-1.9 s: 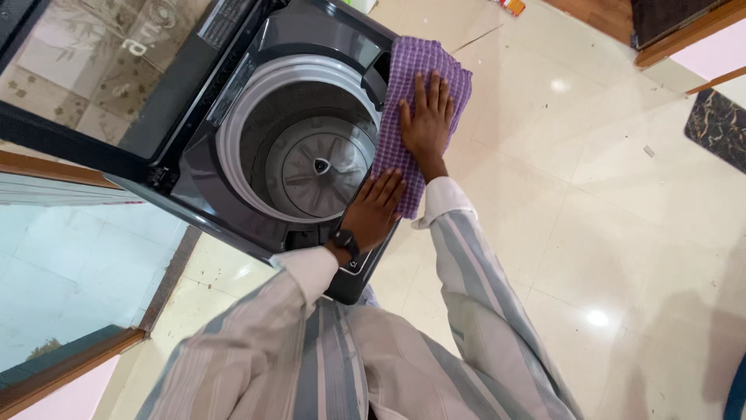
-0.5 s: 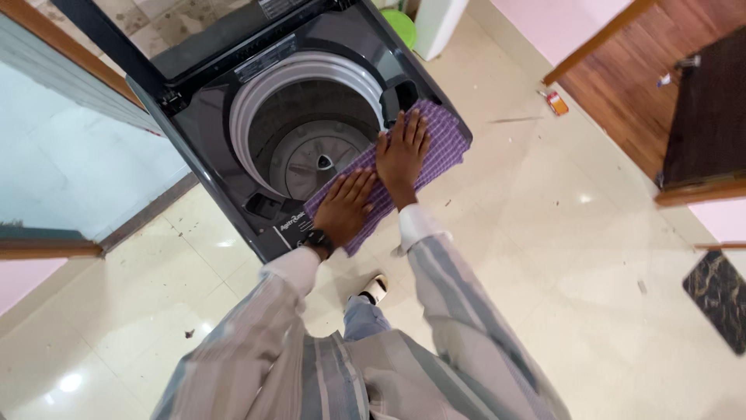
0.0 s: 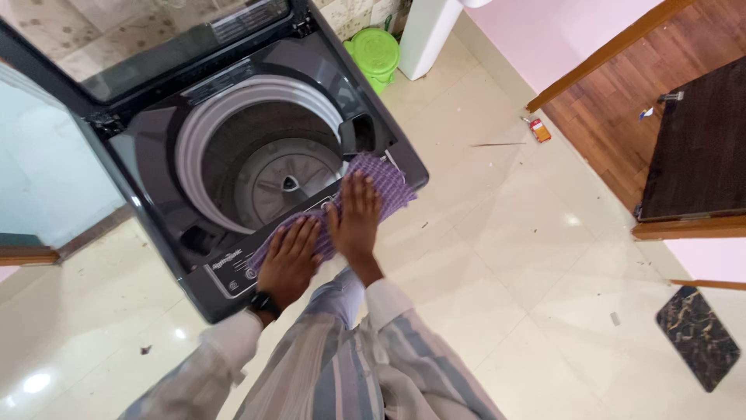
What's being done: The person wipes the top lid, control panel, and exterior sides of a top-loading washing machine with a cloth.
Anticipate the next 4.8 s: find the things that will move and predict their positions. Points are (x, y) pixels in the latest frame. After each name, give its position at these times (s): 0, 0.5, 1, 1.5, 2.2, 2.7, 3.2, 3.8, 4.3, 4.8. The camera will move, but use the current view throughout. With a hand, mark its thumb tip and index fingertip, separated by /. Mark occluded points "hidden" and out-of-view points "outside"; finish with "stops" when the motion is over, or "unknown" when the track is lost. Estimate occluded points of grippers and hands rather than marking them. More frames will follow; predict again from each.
purple checkered cloth: (336, 213) (397, 183) (391, 100) (380, 68) (382, 104) (378, 171) (335, 190) (315, 213) (178, 229) (177, 225)
left hand: (319, 256)/(315, 223) (404, 211)/(401, 181) (410, 95)/(385, 82) (398, 57)/(367, 49) (417, 97)/(400, 69) (360, 192)/(351, 167) (336, 204)/(307, 189) (314, 218)/(289, 212) (157, 245)/(132, 228) (169, 226)/(133, 213)
right hand: (331, 203)/(349, 176) (411, 161)/(430, 136) (365, 60)/(374, 38) (355, 43)/(360, 8) (381, 63)/(366, 65) (404, 172)/(386, 162) (363, 192)/(337, 183) (345, 229)/(317, 209) (195, 274)/(169, 237) (199, 269)/(187, 228)

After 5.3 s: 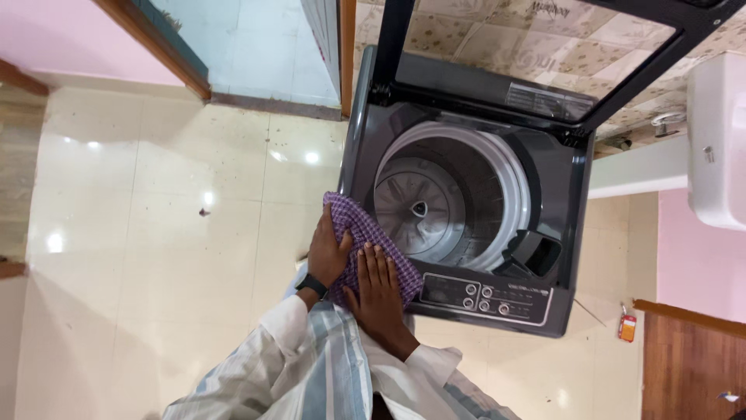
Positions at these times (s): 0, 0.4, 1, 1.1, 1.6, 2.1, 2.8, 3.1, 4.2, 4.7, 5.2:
purple checkered cloth: (366, 247) (371, 163) (365, 171) (364, 197) (396, 309) (458, 301) (509, 318) (559, 310) (346, 267) (360, 153) (372, 92)
left hand: (348, 232)/(325, 203) (371, 150)/(349, 114) (366, 160)/(345, 119) (365, 186)/(342, 148) (383, 334)/(390, 301) (441, 307)/(454, 279) (491, 324)/(492, 303) (550, 321)/(547, 307) outside (343, 181)/(343, 148) (358, 115)/(357, 86)
right hand: (346, 287)/(363, 251) (345, 190)/(371, 160) (337, 210)/(367, 193) (337, 238)/(360, 221) (417, 323)/(440, 315) (457, 297)/(485, 284) (501, 307)/(502, 301) (566, 309)/(567, 289) (333, 275)/(350, 248) (351, 157)/(383, 143) (366, 98)/(408, 100)

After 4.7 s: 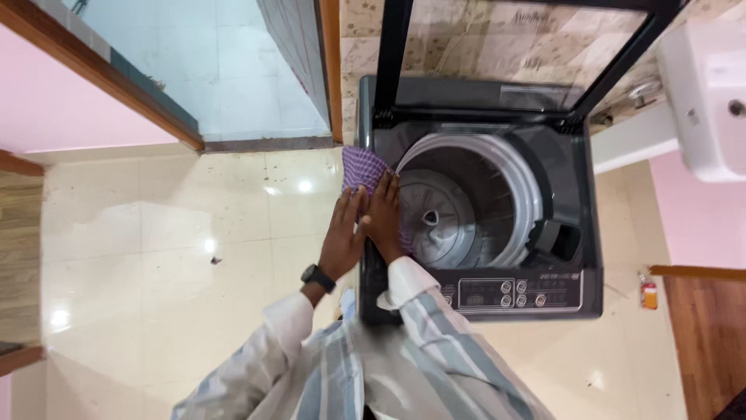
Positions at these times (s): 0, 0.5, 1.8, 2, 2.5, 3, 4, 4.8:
purple checkered cloth: (373, 187) (369, 126) (368, 227) (362, 198) outside outside outside (547, 33)
washing machine lid with glass window: (507, 56) (507, 56) (507, 56) (507, 56) (507, 56) (509, 84) (526, 90) (537, 128)
left hand: (367, 220)/(361, 188) (362, 151)/(355, 123) (339, 197)/(338, 190) (346, 168)/(345, 170) outside outside outside (444, 46)/(468, 28)
right hand: (362, 191)/(389, 171) (363, 131)/(402, 126) (353, 228)/(372, 217) (367, 197)/(377, 184) outside outside outside outside/(564, 9)

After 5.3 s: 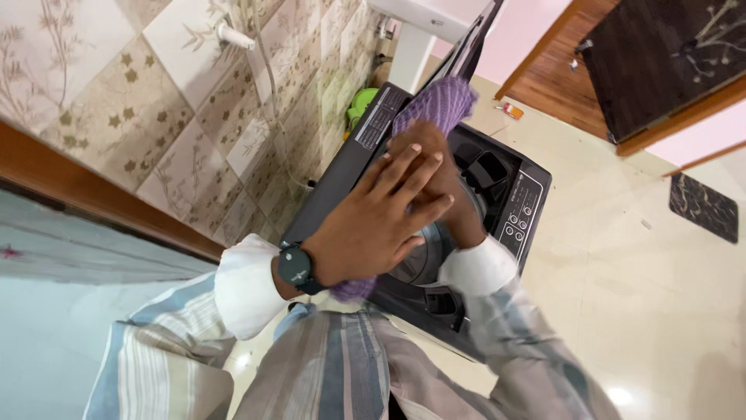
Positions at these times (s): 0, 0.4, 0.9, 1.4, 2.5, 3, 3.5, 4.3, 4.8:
purple checkered cloth: (414, 134) (403, 146) (406, 161) (401, 166) (453, 117) (407, 152) (404, 180) (469, 333) (506, 361)
washing machine lid with glass window: (420, 123) (413, 140) (397, 177) (407, 160) (408, 168) (407, 142) (406, 157) (452, 212) (430, 212)
left hand: (424, 244)/(446, 199) (418, 262)/(433, 231) (397, 287)/(410, 274) (401, 292)/(424, 279) (420, 290)/(422, 267) (415, 288)/(411, 271) (388, 273)/(412, 262) (518, 313)/(508, 273) (497, 265)/(496, 236)
right hand: (393, 173)/(391, 155) (403, 131)/(404, 144) (419, 110)/(414, 131) (422, 157)/(407, 166) (463, 63)/(459, 82) (392, 151)/(390, 148) (400, 154)/(406, 158) (493, 325)/(481, 307) (515, 363)/(514, 373)

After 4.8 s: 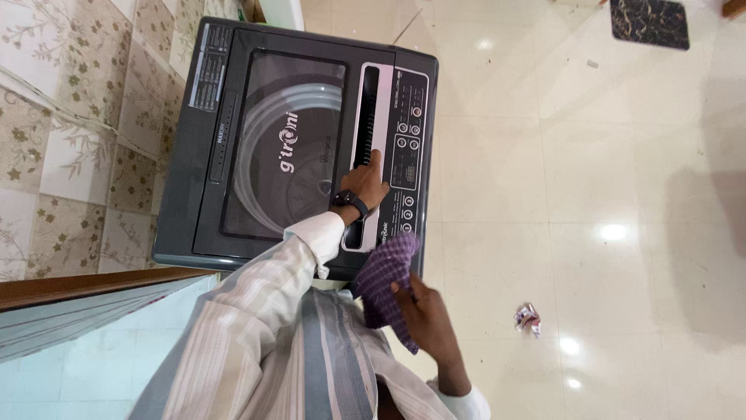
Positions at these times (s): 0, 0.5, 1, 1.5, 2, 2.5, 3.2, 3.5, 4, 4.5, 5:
purple checkered cloth: (387, 286) (353, 243) (251, 193) (242, 240) (209, 177) (187, 118) (178, 108) (165, 221) (307, 276) (328, 213) (334, 212)
washing machine lid with glass window: (301, 149) (290, 160) stops
left hand: (384, 184)/(375, 153) (328, 238)/(345, 241) (201, 172)/(193, 143) (227, 261)/(231, 225) (208, 200)/(191, 165) (201, 152)/(180, 121) (176, 145)/(152, 110) (171, 262)/(152, 233) (297, 297)/(302, 270) (326, 216)/(332, 191) (334, 215)/(341, 189)
right hand: (393, 286)/(400, 293) (364, 243)/(376, 217) (312, 186)/(331, 171) (256, 242)/(279, 215) (226, 167)/(237, 134) (194, 110)/(193, 78) (182, 100)/(184, 68) (172, 211)/(169, 181) (328, 290)/(351, 266) (337, 216)/(356, 197) (340, 218)/(348, 198)

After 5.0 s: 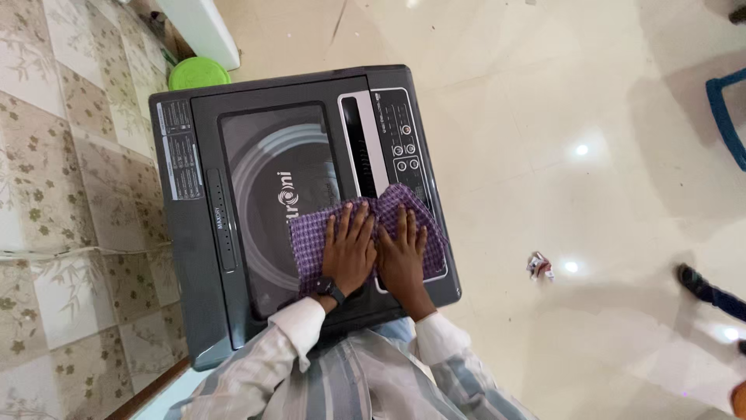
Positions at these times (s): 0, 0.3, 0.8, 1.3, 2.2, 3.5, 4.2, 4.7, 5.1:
purple checkered cloth: (371, 239) (363, 148) (398, 242) (377, 181) (376, 261) (388, 235) (386, 279) (387, 124) (413, 269)
left hand: (372, 243)/(371, 215) (367, 149)/(362, 129) (403, 242)/(391, 214) (384, 190)/(379, 162) (324, 240)/(320, 226) (384, 240)/(359, 218) (385, 291)/(385, 260) (387, 148)/(386, 125) (419, 287)/(408, 266)
right hand: (379, 243)/(379, 221) (369, 152)/(369, 132) (406, 241)/(402, 216) (389, 189)/(387, 168) (425, 219)/(422, 208) (407, 238)/(401, 206) (405, 290)/(413, 258) (392, 134)/(393, 99) (426, 267)/(415, 239)

